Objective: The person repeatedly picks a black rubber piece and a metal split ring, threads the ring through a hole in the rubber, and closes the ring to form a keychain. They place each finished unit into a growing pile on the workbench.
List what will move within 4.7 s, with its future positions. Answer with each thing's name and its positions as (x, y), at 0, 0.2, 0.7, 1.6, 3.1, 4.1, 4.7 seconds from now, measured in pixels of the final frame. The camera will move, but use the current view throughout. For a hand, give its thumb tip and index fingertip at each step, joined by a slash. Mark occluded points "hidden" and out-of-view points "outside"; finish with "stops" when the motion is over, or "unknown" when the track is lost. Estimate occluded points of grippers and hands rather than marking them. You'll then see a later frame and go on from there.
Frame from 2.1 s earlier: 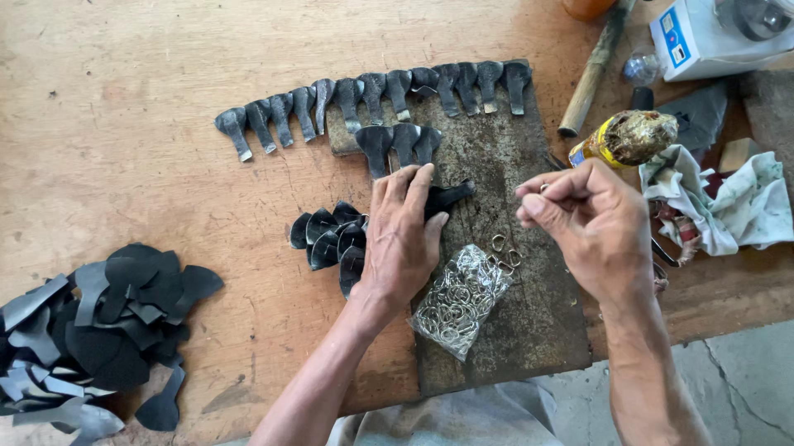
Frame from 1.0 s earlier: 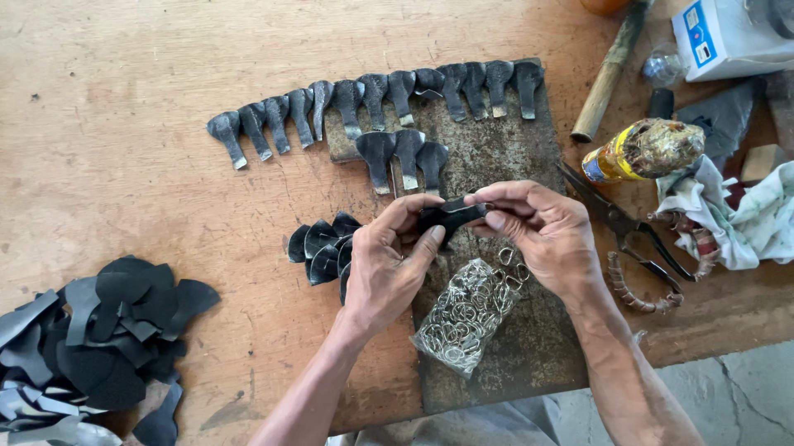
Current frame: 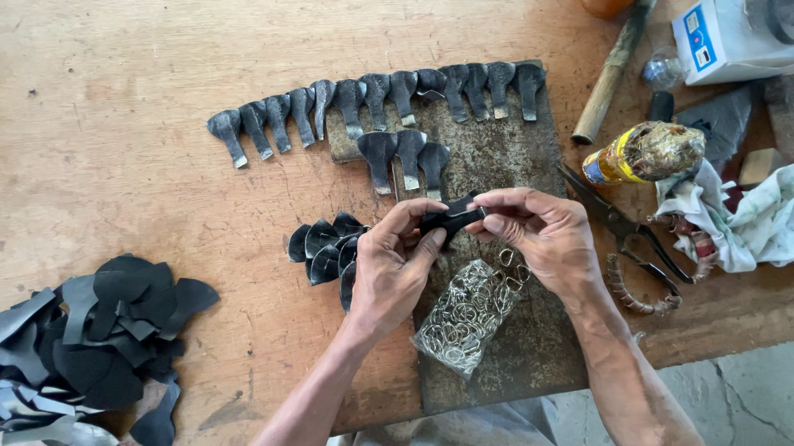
black rubber piece: (449, 223) (452, 225) (454, 229) (448, 235) (438, 241) (440, 261) (439, 261)
metal split ring: (483, 213) (483, 215) (482, 226) (470, 232) (461, 237) (462, 247) (459, 248)
left hand: (443, 234)/(445, 207) (446, 236)/(450, 207) (450, 238)/(456, 211) (447, 239)/(454, 220) (451, 241)/(446, 231) (464, 267)/(460, 242) (454, 267)/(452, 245)
right hand: (488, 222)/(480, 200) (483, 228)/(479, 205) (483, 243)/(487, 217) (473, 247)/(470, 224) (467, 246)/(463, 227) (472, 245)/(471, 238) (472, 244)/(470, 237)

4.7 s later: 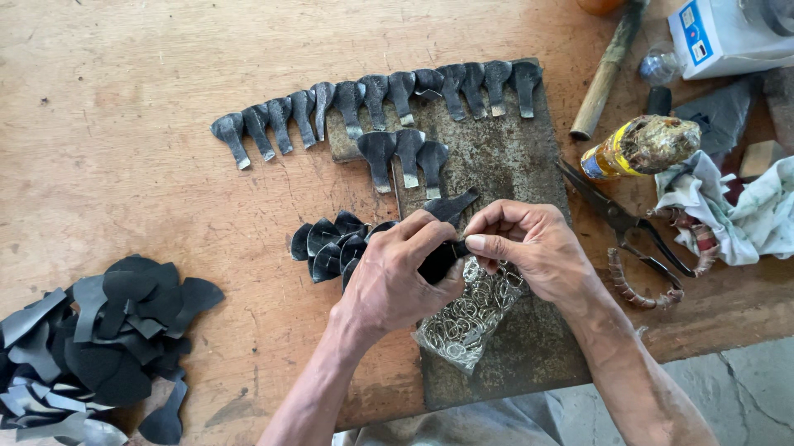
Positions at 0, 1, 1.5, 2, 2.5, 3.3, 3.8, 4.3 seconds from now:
black rubber piece: (440, 259) (453, 222) (452, 223) (448, 222) (455, 222) (467, 219) stops
metal split ring: (460, 247) (459, 223) (467, 225) (465, 226) (473, 224) (486, 214) stops
left hand: (456, 265)/(453, 242) (445, 235)/(447, 219) (460, 237)/(455, 232) (452, 236)/(442, 232) (453, 240)/(457, 228) (430, 222)/(433, 187) (429, 221)/(430, 187) (431, 223)/(438, 192)
right hand: (474, 242)/(471, 235) (496, 222)/(483, 208) (480, 236)/(473, 217) (474, 245)/(465, 215) (476, 234)/(470, 217) (491, 221)/(486, 206) stops

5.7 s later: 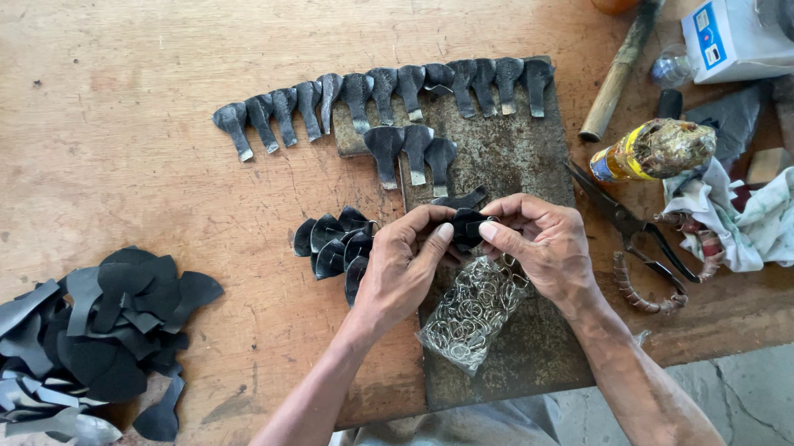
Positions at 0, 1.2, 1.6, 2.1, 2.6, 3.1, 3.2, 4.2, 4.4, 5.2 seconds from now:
black rubber piece: (465, 228) (455, 231) (455, 232) (431, 235) (443, 248) (441, 234) (444, 235) (448, 238) (453, 225) (448, 238)
metal split ring: (486, 223) hidden (475, 227) (451, 228) (460, 236) (463, 235) (464, 236) hidden hidden hidden
left hand: (450, 227)/(460, 219) (457, 235)/(449, 239) (463, 238)/(454, 230) (434, 237)/(429, 230) (453, 248)/(445, 240) (443, 235)/(438, 224) (444, 238)/(439, 227) (443, 241)/(446, 238) (444, 229)/(446, 219) (448, 251)/(454, 231)
right hand: (487, 229)/(484, 216) (466, 238)/(468, 226) (470, 239)/(481, 224) (494, 231)/(493, 208) (467, 243)/(480, 244) (480, 245)/(468, 215) (469, 255)/(456, 221) (462, 238)/(461, 234) (474, 231)/(464, 215) (468, 242)/(468, 229)

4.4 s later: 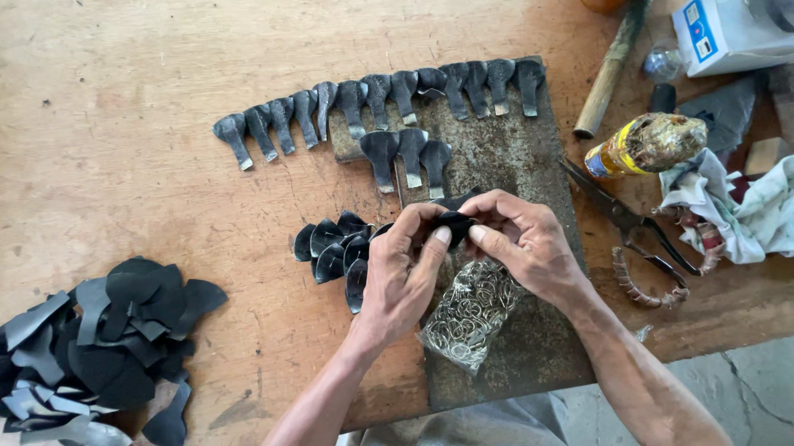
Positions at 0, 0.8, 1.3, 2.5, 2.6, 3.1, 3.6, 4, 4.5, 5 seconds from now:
black rubber piece: (453, 227) (448, 239) (342, 254) hidden hidden hidden hidden hidden hidden hidden
black rubber piece: (454, 202) (454, 202) (454, 202) (446, 219) (447, 221) (447, 226) stops
metal split ring: (507, 255) (507, 255) (507, 255) (490, 205) (489, 204) (481, 214) (467, 217) (474, 222) stops
left hand: (443, 231)/(445, 220) (448, 252)/(453, 232) (359, 253)/(344, 232) (438, 225)/(435, 203) (440, 227)/(439, 206) (437, 235)/(439, 211) (436, 229)/(432, 201) (448, 233)/(446, 205) (451, 236)/(449, 208) (447, 234)/(443, 206)
right hand: (474, 232)/(463, 216) (468, 242)/(468, 229) (524, 233)/(513, 212) (488, 222)/(493, 194) (489, 222)/(491, 192) (482, 229)/(477, 206) (490, 224)/(477, 205) (474, 240)/(467, 210) (473, 238)/(470, 214) (483, 231)/(477, 213)

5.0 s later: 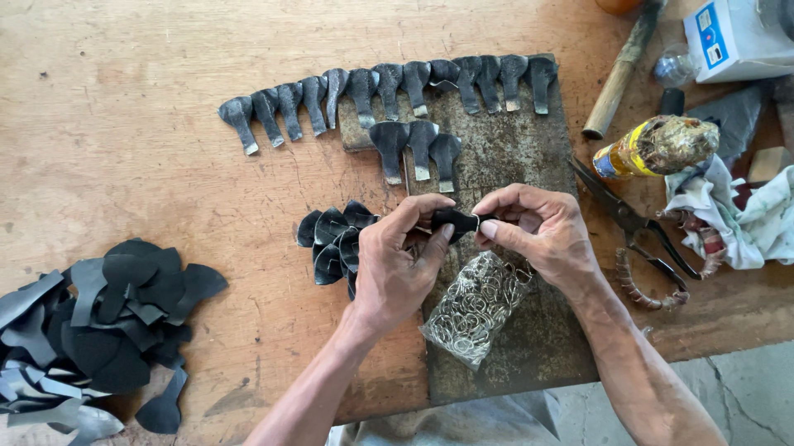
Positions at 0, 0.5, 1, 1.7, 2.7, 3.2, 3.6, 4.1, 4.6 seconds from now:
black rubber piece: (453, 223) (455, 232) (458, 238) (451, 248) (452, 227) stops
metal split ring: (478, 223) (478, 232) (481, 236) (467, 243) (461, 227) (469, 234) (471, 223) (472, 223) (477, 219)
left hand: (451, 230)/(449, 201) (453, 241)/(453, 214) (459, 246)/(456, 225) (469, 262)/(470, 222) (446, 238)/(456, 198) (454, 250)/(450, 236) (453, 236)/(448, 228) (456, 238)/(450, 229) (444, 223)/(438, 220)
right hand: (485, 228)/(481, 210) (484, 239)/(487, 223) (482, 243)/(488, 227) (482, 249)/(474, 243) (499, 239)/(482, 223) (479, 249)/(472, 222) (478, 233)/(474, 212) (474, 237)/(464, 215) (475, 229)/(470, 215)

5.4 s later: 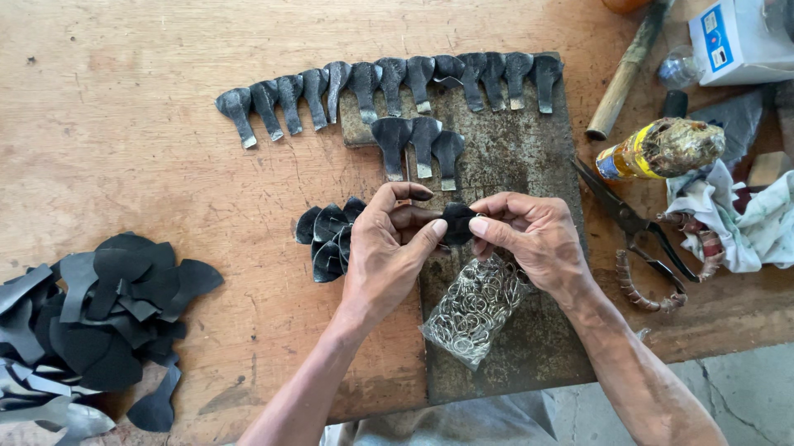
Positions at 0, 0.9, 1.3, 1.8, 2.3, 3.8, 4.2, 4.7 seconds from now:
black rubber piece: (457, 224) (461, 222) (461, 221) (460, 224) (459, 226) (448, 222) (447, 241) (450, 226)
left hand: (442, 223)/(429, 193) (419, 200)/(431, 191) (421, 202)/(438, 194) (444, 218)/(453, 212) (442, 219)/(450, 214) (449, 229)/(443, 222) (448, 243)/(454, 238) (428, 233)/(446, 218)
right hand: (478, 225)/(470, 212) (483, 222)/(476, 207) (482, 223)/(475, 209) (480, 225)/(471, 213) (480, 227)/(469, 215) (471, 232)/(461, 209) (467, 237)/(465, 234) (470, 228)/(462, 213)

